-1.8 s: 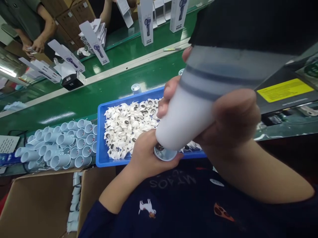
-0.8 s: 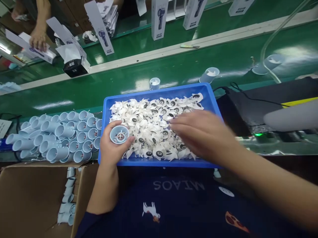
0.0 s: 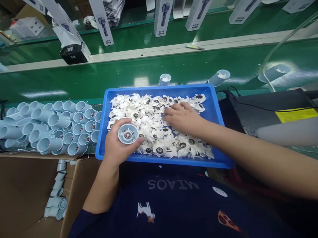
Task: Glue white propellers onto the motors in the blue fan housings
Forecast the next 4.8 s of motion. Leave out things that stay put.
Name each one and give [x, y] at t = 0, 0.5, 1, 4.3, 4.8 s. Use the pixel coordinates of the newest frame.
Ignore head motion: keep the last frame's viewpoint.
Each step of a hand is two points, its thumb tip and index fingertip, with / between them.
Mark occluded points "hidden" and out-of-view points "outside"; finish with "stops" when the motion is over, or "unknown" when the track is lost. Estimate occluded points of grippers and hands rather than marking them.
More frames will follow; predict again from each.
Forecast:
white glue dispenser with black tape: [291, 134] [291, 134] [291, 134] hidden [269, 100]
light blue fan housing: [128, 134] [140, 133] [151, 141] [187, 71] [187, 71]
light blue fan housing: hidden hidden hidden [135, 134] [202, 168]
white propeller: hidden [173, 121] [156, 140] [189, 69] [189, 69]
left hand: [143, 137]/[130, 122] [150, 141]/[140, 124] [158, 145]/[155, 129] [138, 139]/[133, 116] [223, 175]/[206, 162]
right hand: [170, 119]/[166, 122] [176, 122]/[168, 119] [159, 139]/[155, 136] unknown

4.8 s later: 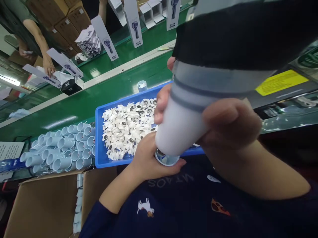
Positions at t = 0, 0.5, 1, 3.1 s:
white glue dispenser with black tape: [204, 89] [210, 76] [260, 87] [260, 87]
light blue fan housing: [167, 157] [168, 156] [95, 141] [147, 119]
left hand: [184, 159]/[170, 151] [185, 170]/[175, 138] [115, 141]/[103, 131] [153, 130]/[145, 111]

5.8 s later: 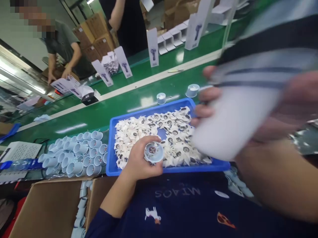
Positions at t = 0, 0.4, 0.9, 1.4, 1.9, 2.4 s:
white glue dispenser with black tape: [246, 89] [212, 103] [224, 89] [285, 111] stops
light blue fan housing: [154, 153] [178, 160] [171, 155] [121, 147] [119, 152] [129, 149]
left hand: [165, 161]/[159, 140] [191, 165]/[177, 157] [183, 173]/[173, 141] [132, 148]/[122, 138] [133, 152]/[124, 142] [144, 153]/[131, 140]
right hand: [276, 79]/[195, 80] [202, 124]/[179, 117] [231, 91]/[198, 90] [188, 130]/[181, 129] [187, 117]/[187, 119] [181, 112]/[181, 112]

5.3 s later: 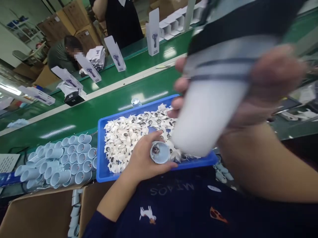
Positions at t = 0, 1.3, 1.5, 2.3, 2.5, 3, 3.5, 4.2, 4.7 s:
white glue dispenser with black tape: [221, 76] [242, 116] stops
light blue fan housing: [160, 152] [96, 156] [103, 155] [120, 152] [120, 151] [137, 155] [141, 153] [143, 130] [144, 112]
white propeller: hidden hidden hidden hidden [164, 126] [150, 145] [144, 151] [144, 129] [144, 111]
left hand: [175, 165]/[161, 136] [108, 155]/[101, 148] [115, 156]/[106, 146] [133, 155]/[124, 143] [132, 156]/[122, 141] [149, 162]/[140, 141] [147, 154]/[142, 140] [132, 104]/[126, 98] [134, 133]/[134, 127]

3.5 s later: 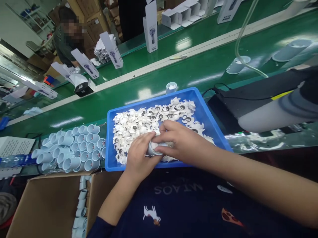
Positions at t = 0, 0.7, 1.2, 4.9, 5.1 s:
light blue fan housing: [154, 145] [158, 123] [162, 103] stops
white propeller: [157, 143] [159, 123] [162, 102] stops
left hand: [159, 148]/[155, 133] [143, 95]/[136, 89] [147, 125]/[147, 118] [177, 175]/[164, 182] [172, 171]/[166, 182]
right hand: [158, 148]/[157, 146] [204, 158]/[195, 160] unknown

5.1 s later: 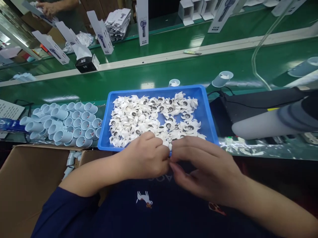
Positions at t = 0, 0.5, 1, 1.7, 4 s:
white glue dispenser with black tape: [281, 122] [281, 122] [281, 122] [281, 122] [307, 112]
left hand: [165, 154]/[157, 163] [162, 153]/[158, 161] [161, 154]/[157, 164] [165, 156]/[159, 168] [99, 97]/[87, 88]
right hand: [179, 173]/[184, 176] [177, 153]/[174, 158] [177, 154]/[176, 160] [178, 157]/[179, 166] [252, 128]/[282, 118]

